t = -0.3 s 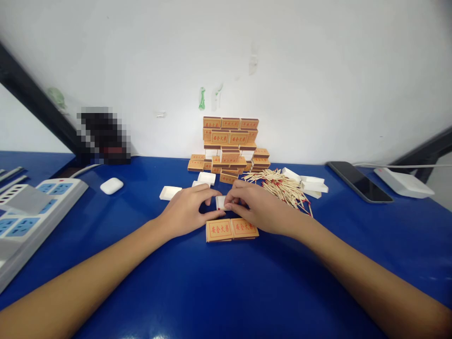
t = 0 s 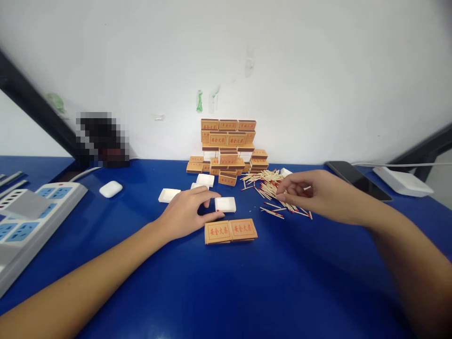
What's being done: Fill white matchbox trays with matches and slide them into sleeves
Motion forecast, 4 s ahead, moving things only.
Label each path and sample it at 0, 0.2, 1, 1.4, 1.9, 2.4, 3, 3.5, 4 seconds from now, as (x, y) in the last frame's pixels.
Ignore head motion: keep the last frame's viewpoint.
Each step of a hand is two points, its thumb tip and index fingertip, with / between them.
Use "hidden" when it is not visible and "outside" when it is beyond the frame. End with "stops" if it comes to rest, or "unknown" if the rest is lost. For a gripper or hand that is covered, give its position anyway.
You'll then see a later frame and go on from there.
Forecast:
right hand: (274, 196)/(279, 200) (271, 208)/(275, 209) (277, 203)/(277, 209) (274, 216)/(277, 218) (286, 209)/(292, 212) (283, 219)/(286, 221) (269, 208)/(268, 213) (272, 213)/(274, 215) (268, 201)/(274, 207)

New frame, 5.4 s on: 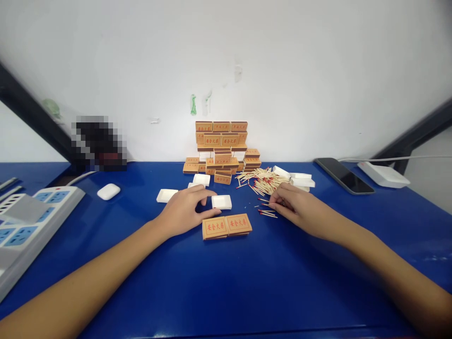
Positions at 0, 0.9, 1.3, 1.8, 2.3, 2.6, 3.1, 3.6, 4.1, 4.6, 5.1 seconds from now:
small bunch of red-tipped matches: (268, 214) (266, 217) (266, 216) (266, 213) (266, 215) (255, 208) (217, 206) (221, 207) (221, 207) hidden hidden
red-tipped wooden match: hidden hidden hidden hidden hidden hidden hidden hidden (264, 199) (226, 203) hidden
right hand: (271, 203)/(274, 210) (267, 212)/(273, 223) (265, 213)/(271, 220) (265, 210)/(269, 215) (264, 215)/(273, 223) (252, 208)/(263, 214) (219, 203)/(227, 206) (229, 194)/(233, 200) (266, 198)/(270, 204) (230, 203)/(232, 207) (259, 180)/(260, 182)

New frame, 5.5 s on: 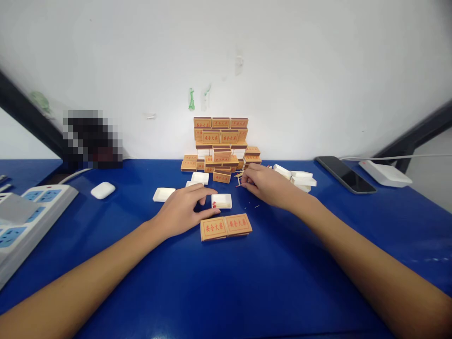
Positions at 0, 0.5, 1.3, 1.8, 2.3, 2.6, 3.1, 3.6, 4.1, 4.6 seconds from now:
red-tipped wooden match: hidden hidden (259, 193) (258, 196) (241, 192) (223, 198) (223, 204) hidden hidden hidden
small bunch of red-tipped matches: hidden hidden hidden hidden hidden hidden hidden (263, 184) (257, 189) (257, 191)
right hand: (245, 183)/(246, 186) (238, 189)/(241, 194) (261, 187)/(273, 193) (259, 194)/(268, 199) (247, 188)/(253, 192) (224, 196)/(229, 199) (226, 199)/(228, 202) (257, 186)/(265, 185) (257, 190)/(262, 193) (263, 188)/(268, 194)

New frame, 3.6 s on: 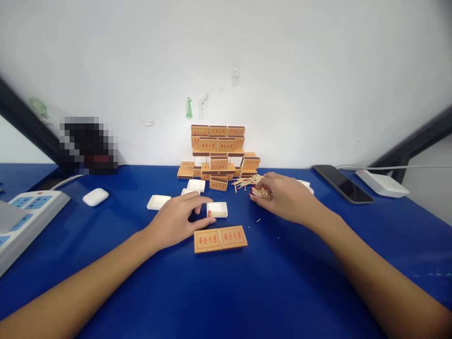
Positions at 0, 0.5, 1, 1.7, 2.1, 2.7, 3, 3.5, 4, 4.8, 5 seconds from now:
small bunch of red-tipped matches: (260, 193) (254, 198) (253, 200) (252, 203) (251, 204) (251, 202) (254, 197) (231, 203) (219, 213) stops
right hand: (254, 195)/(262, 195) (254, 200)/(258, 203) (260, 197)/(265, 203) (261, 201)/(267, 207) (257, 207)/(258, 206) (257, 200)/(262, 206) (261, 197)/(265, 202) (237, 204)/(241, 207) (229, 211)/(231, 213) (237, 212)/(238, 217) (233, 211)/(234, 216)

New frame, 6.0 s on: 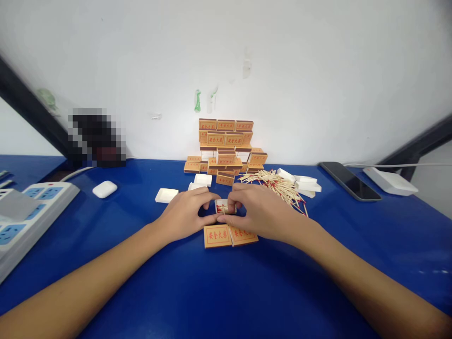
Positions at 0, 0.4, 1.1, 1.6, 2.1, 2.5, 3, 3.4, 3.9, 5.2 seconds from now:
right hand: (222, 217)/(236, 215) (232, 215)/(234, 216) (237, 204)/(239, 206) (237, 207)/(237, 207) (236, 206)/(235, 210) (235, 206)/(236, 210) (232, 206)/(233, 208) (230, 204)/(232, 207) (230, 204)/(230, 207) (246, 188)/(247, 195)

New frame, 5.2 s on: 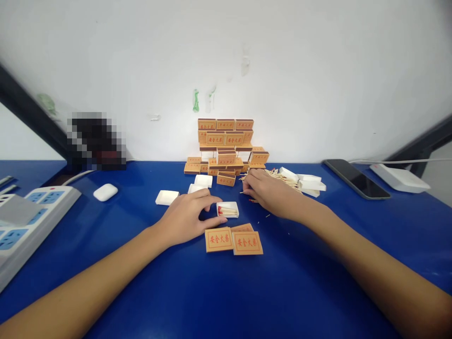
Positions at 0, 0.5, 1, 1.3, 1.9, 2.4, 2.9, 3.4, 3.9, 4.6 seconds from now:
small bunch of red-tipped matches: hidden (259, 200) (258, 200) (257, 201) (254, 199) (227, 208) stops
right hand: (247, 188)/(249, 195) (257, 182)/(248, 185) (257, 193)/(261, 198) (255, 200)/(260, 202) (254, 197)/(261, 203) (229, 205)/(232, 211) (240, 204)/(240, 208) (268, 187)/(282, 196) (275, 208)/(282, 212) (268, 202)/(275, 206)

